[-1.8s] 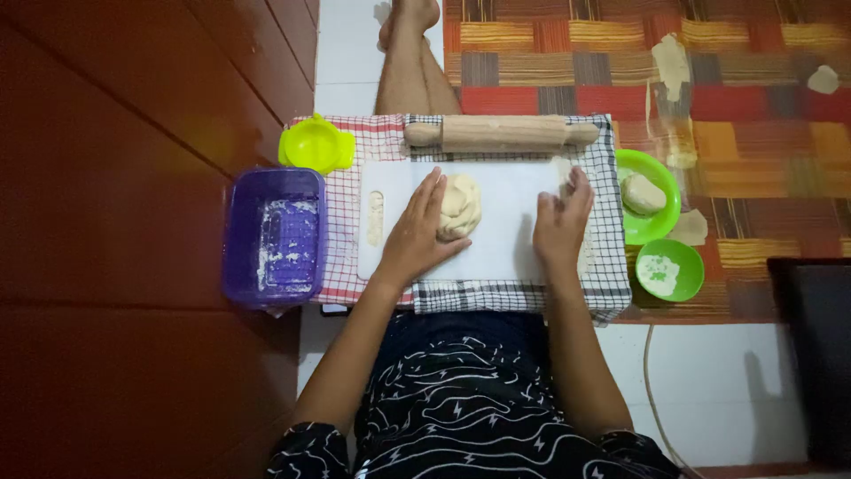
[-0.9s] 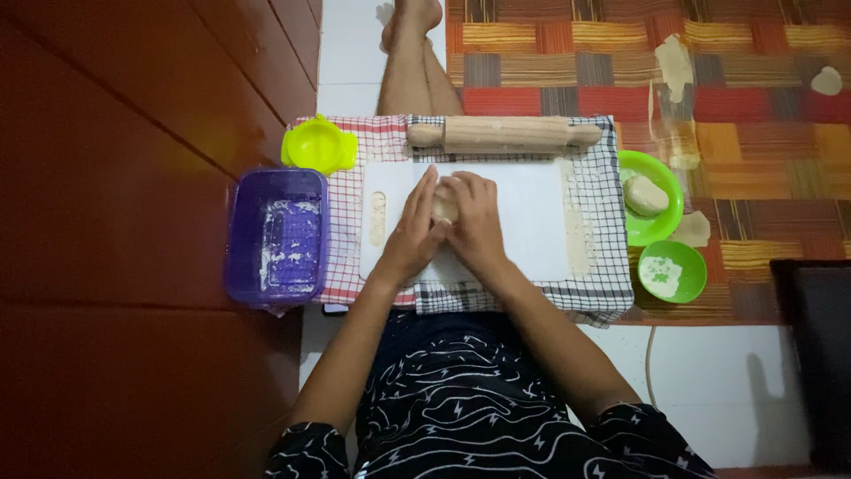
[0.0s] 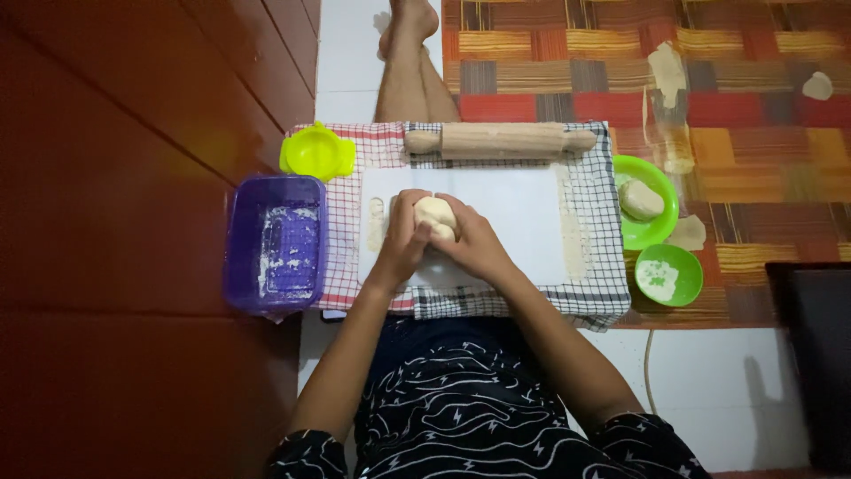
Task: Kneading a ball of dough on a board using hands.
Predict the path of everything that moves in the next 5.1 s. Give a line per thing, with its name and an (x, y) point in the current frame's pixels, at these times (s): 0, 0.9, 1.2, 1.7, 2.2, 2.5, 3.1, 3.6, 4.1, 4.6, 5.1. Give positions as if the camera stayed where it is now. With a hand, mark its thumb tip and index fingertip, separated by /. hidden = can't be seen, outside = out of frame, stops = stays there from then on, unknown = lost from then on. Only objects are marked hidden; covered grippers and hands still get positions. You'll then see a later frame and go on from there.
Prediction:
large ball of pale dough: (435, 220) (460, 188) (460, 195) (451, 204) (448, 206) (450, 206) (453, 207) (453, 212) (449, 209) (456, 209) (463, 208)
left hand: (426, 224)/(430, 199) (452, 203)/(437, 182) (447, 198)/(443, 168) (449, 197)/(438, 170) (446, 196)/(446, 166) (450, 196)/(443, 171) (447, 200)/(456, 174) (435, 191)/(458, 187) (450, 189)/(447, 173) (465, 222)/(459, 177) (479, 228)/(461, 169)
right hand: (426, 241)/(436, 195) (472, 192)/(461, 174) (486, 181)/(455, 184) (451, 210)/(454, 191) (456, 205)/(446, 202) (452, 213)/(449, 192) (456, 210)/(455, 190) (460, 204)/(450, 182) (462, 213)/(450, 183) (453, 210)/(453, 189) (452, 205)/(455, 178)

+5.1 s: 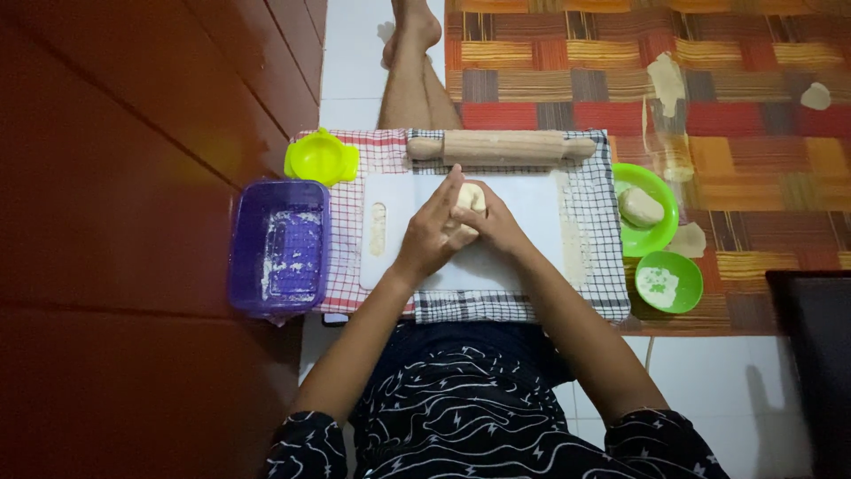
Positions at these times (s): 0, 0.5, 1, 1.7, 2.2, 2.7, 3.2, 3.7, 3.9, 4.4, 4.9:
large ball of pale dough: (464, 213) (459, 208) (451, 214) (448, 211) (455, 214) (457, 216) (458, 216) (462, 215) (461, 214) (452, 210) (448, 220)
left hand: (479, 232)/(462, 174) (467, 219)/(459, 178) (450, 203)/(459, 177) (448, 192)/(444, 177) (471, 210)/(459, 177) (444, 223)/(463, 181) (446, 220)/(461, 179) (473, 233)/(463, 177) (460, 217)/(434, 163) (453, 204)/(446, 181) (450, 218)/(455, 188)
right hand: (454, 210)/(456, 183) (461, 212)/(464, 178) (467, 204)/(437, 204) (451, 225)/(444, 211) (450, 219)/(451, 204) (456, 215)/(447, 201) (461, 221)/(452, 199) (454, 216)/(453, 189) (455, 219)/(454, 183) (482, 195)/(463, 166) (454, 217)/(431, 219)

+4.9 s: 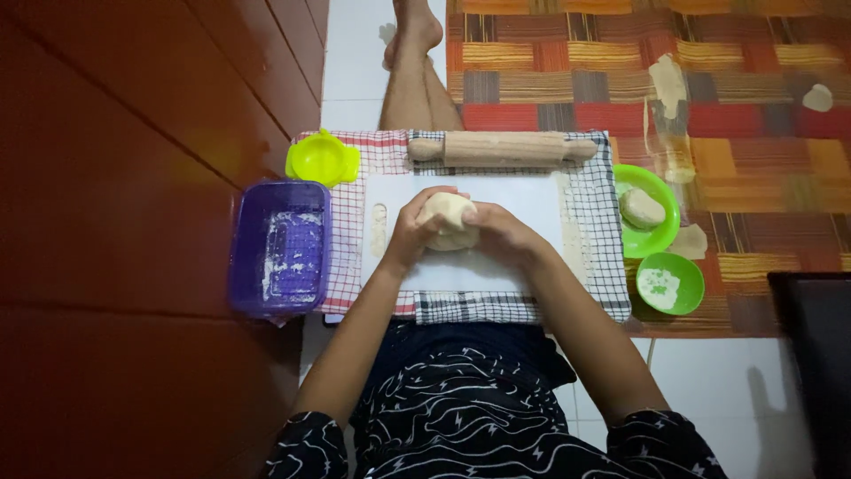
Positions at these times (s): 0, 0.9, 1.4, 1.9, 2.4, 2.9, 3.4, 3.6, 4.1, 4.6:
large ball of pale dough: (448, 220) (447, 217) (446, 217) (448, 221) (449, 226) (446, 226) (444, 227) (445, 228) (449, 229) (471, 213)
left hand: (450, 218)/(455, 188) (453, 203)/(452, 183) (450, 199)/(447, 180) (424, 208)/(456, 183) (422, 195)/(456, 196) (443, 204)/(459, 193) (438, 195)/(455, 192) (443, 202)/(457, 196) (453, 215)/(460, 210) (438, 186)/(474, 170)
right hand: (454, 217)/(431, 219) (444, 235)/(444, 217) (445, 233)/(440, 209) (448, 217)/(440, 195) (457, 207)/(429, 196) (449, 215)/(445, 204) (441, 237)/(436, 202) (440, 229)/(440, 203) (460, 219)/(456, 171) (493, 183)/(460, 170)

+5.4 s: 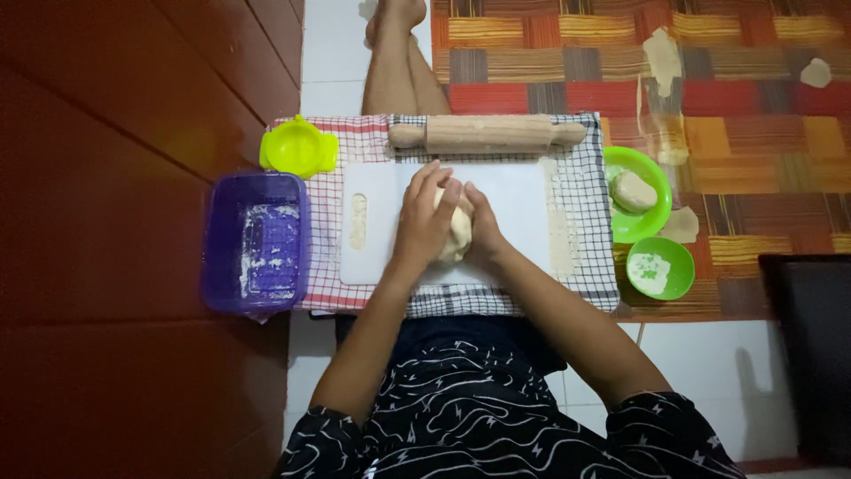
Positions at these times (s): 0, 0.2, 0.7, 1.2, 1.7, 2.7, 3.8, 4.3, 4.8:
large ball of pale dough: (453, 222) (452, 215) (445, 198) (418, 194) (429, 200) (424, 219) (433, 200) (431, 201) (427, 205)
left hand: (458, 187)/(451, 171) (452, 194)/(433, 166) (470, 217)/(427, 167) (426, 197)/(405, 159) (435, 197)/(418, 157) (400, 195)/(427, 192) (446, 206)/(429, 172) (456, 213)/(430, 171) (429, 183)/(428, 170)
right hand: (467, 179)/(429, 185) (478, 178)/(436, 175) (492, 175)/(445, 159) (436, 210)/(418, 181) (432, 206)/(431, 190) (449, 206)/(420, 195) (452, 184)/(424, 179) (434, 212)/(428, 188) (437, 209)/(419, 176)

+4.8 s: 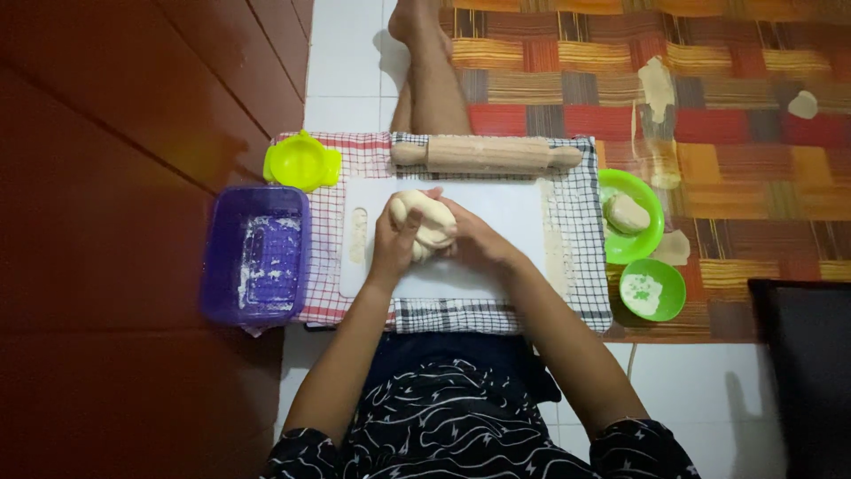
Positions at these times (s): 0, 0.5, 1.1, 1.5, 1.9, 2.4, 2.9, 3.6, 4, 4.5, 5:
large ball of pale dough: (424, 224) (422, 224) (429, 229) (431, 229) (428, 230) (436, 235) (432, 228) (428, 217) (433, 217) (432, 210) (438, 211)
left hand: (427, 203)/(427, 190) (423, 208)/(417, 187) (390, 215)/(429, 189) (417, 216)/(432, 191) (413, 207)/(429, 185) (443, 231)/(453, 206) (407, 211)/(400, 176) (424, 212)/(415, 188) (431, 217)/(417, 196) (415, 220)/(417, 188) (440, 214)/(421, 183)
right hand: (434, 227)/(418, 195) (427, 240)/(422, 207) (428, 234)/(424, 218) (434, 222)/(433, 210) (440, 227)/(426, 216) (435, 214)/(424, 211) (425, 232)/(424, 201) (426, 239)/(444, 182) (442, 214)/(440, 176) (436, 211)/(429, 191) (432, 215)/(440, 202)

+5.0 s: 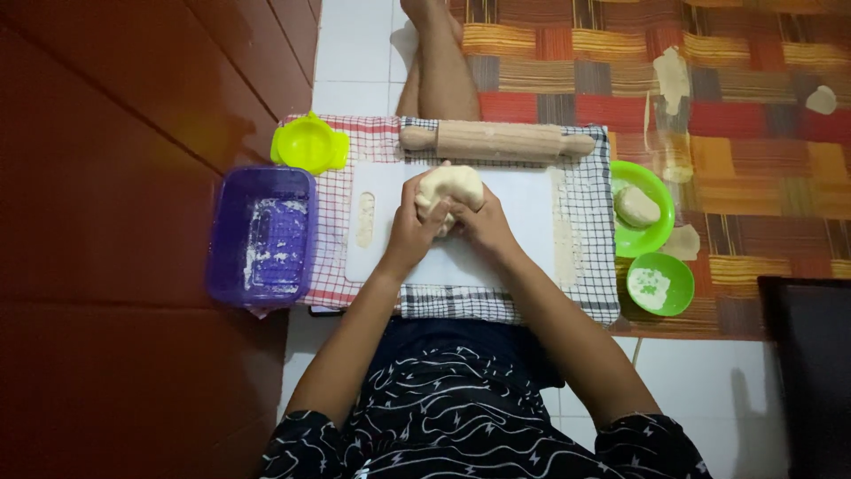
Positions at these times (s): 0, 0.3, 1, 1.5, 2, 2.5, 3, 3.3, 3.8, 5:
large ball of pale dough: (448, 197) (446, 200) (443, 198) (442, 199) (439, 199) (454, 211) (454, 210) (458, 217) (469, 211) (440, 207)
left hand: (450, 199)/(432, 167) (440, 195)/(427, 172) (460, 214)/(433, 172) (450, 212)/(424, 177) (441, 197)/(420, 169) (454, 225)/(442, 185) (458, 217)/(431, 164) (428, 207)/(431, 161) (462, 191)/(461, 156) (456, 198)/(432, 173)
right hand: (442, 201)/(450, 188) (444, 204)/(449, 188) (442, 191)/(442, 190) (448, 206)/(445, 166) (471, 176)/(460, 152) (488, 178)/(445, 167) (482, 180)/(447, 173) (483, 175)/(444, 181) (486, 173)/(450, 176) (479, 178)/(440, 179)

